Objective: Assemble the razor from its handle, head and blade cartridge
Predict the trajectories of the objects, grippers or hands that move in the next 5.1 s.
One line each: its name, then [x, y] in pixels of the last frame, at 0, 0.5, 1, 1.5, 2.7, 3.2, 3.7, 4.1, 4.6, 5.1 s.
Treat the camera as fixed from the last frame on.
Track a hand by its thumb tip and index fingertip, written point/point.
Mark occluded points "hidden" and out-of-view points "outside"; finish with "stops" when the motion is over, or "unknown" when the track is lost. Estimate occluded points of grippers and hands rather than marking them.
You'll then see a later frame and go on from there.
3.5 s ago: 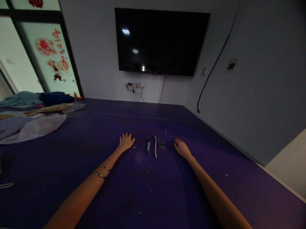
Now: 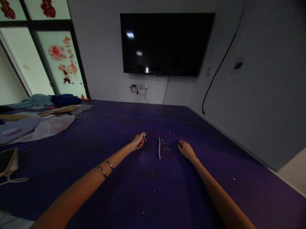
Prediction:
black and grey razor handle: [142, 140] [149, 138] [152, 141] [153, 141] [152, 139] [153, 139] stops
white toothbrush: [159, 148] [159, 148] [159, 148] [159, 148] [167, 132] stops
left hand: [144, 133]/[145, 140] [151, 135]/[154, 138] [156, 137]/[155, 138] [157, 138]/[155, 138] [156, 140]/[156, 138] stops
right hand: [179, 145]/[177, 142] [179, 145]/[177, 142] [180, 142]/[178, 137] [159, 147]/[161, 150] [176, 135]/[172, 134] stops

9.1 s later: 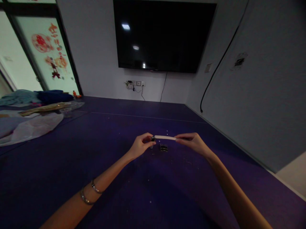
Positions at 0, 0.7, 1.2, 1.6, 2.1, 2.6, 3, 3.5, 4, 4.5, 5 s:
white toothbrush: [167, 137] [168, 137] [166, 138] [165, 136] [166, 135] [176, 125] [168, 140] [165, 144] [164, 145] stops
left hand: [156, 144]/[154, 141] [156, 143]/[155, 142] [157, 144]/[156, 143] [157, 145]/[156, 143] [157, 145]/[156, 142] [155, 141]/[153, 140] [151, 137]/[154, 141] stops
right hand: [177, 141]/[174, 138] [177, 140]/[174, 139] [176, 141]/[173, 139] [176, 139]/[174, 138] [178, 138]/[175, 136] [178, 133]/[174, 131] [170, 148]/[170, 149] [167, 152]/[163, 150] [167, 154]/[164, 145] [166, 156]/[164, 146] [165, 156]/[163, 146]

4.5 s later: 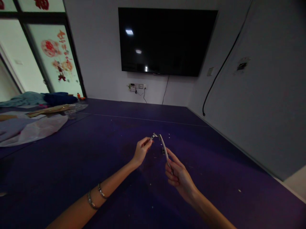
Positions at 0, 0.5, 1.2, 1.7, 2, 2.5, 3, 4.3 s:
black and grey razor handle: [150, 140] [150, 140] [150, 141] [151, 142] [151, 141] [151, 142] [156, 145] [157, 146]
white toothbrush: [165, 150] [165, 150] [164, 153] [165, 153] [164, 155] [164, 155] [179, 130] [173, 144]
left hand: [152, 141]/[154, 143] [153, 140]/[153, 144] [153, 142]/[154, 145] [154, 143]/[154, 146] [154, 143]/[155, 146] [154, 142]/[155, 145] [160, 148]/[157, 147] [159, 146]/[160, 148]
right hand: [169, 160]/[166, 149] [167, 160]/[165, 149] [167, 163]/[165, 151] [168, 163]/[165, 152] [167, 164]/[165, 153] [167, 166]/[164, 155] [181, 140]/[178, 135] [180, 147]/[178, 149]

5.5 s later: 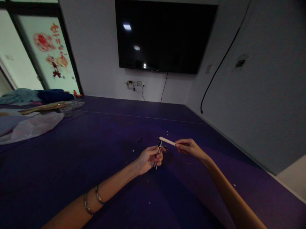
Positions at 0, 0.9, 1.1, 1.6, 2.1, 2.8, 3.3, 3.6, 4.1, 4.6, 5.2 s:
black and grey razor handle: [158, 153] [157, 145] [156, 144] [155, 145] [155, 146] [155, 145] [154, 148] stops
white toothbrush: [170, 142] [179, 131] [173, 136] [169, 148] [170, 149] [173, 142] [162, 149] [160, 150] [158, 151] stops
left hand: [161, 148]/[165, 151] [160, 146]/[162, 146] [158, 146]/[161, 145] [158, 147]/[162, 144] [158, 147]/[162, 144] [158, 144]/[159, 144] [158, 146]/[159, 145] stops
right hand: [176, 146]/[174, 146] [186, 137]/[182, 137] [182, 142]/[177, 140] [178, 154]/[173, 151] [180, 153]/[175, 151] [179, 150]/[176, 153] [163, 157]/[161, 161] [160, 159]/[158, 163] [158, 159]/[156, 164] [157, 158]/[154, 163] [156, 158]/[154, 163]

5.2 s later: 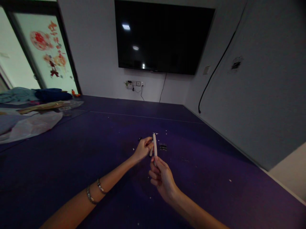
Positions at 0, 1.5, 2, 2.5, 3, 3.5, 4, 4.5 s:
black and grey razor handle: [152, 147] [152, 146] [152, 149] [152, 151] [152, 153] stops
white toothbrush: [155, 148] [157, 151] [166, 125] [159, 141] [159, 140] [159, 141] [161, 141] [162, 141]
left hand: [156, 143]/[156, 143] [157, 141]/[156, 142] [156, 145]/[155, 148] [157, 148]/[156, 153] [157, 149]/[155, 152] stops
right hand: [156, 156]/[153, 160] [158, 157]/[155, 160] [170, 132]/[166, 132] [163, 142]/[162, 144] [164, 142]/[162, 144] [163, 142]/[162, 144] [165, 143]/[164, 145] [167, 142]/[165, 144]

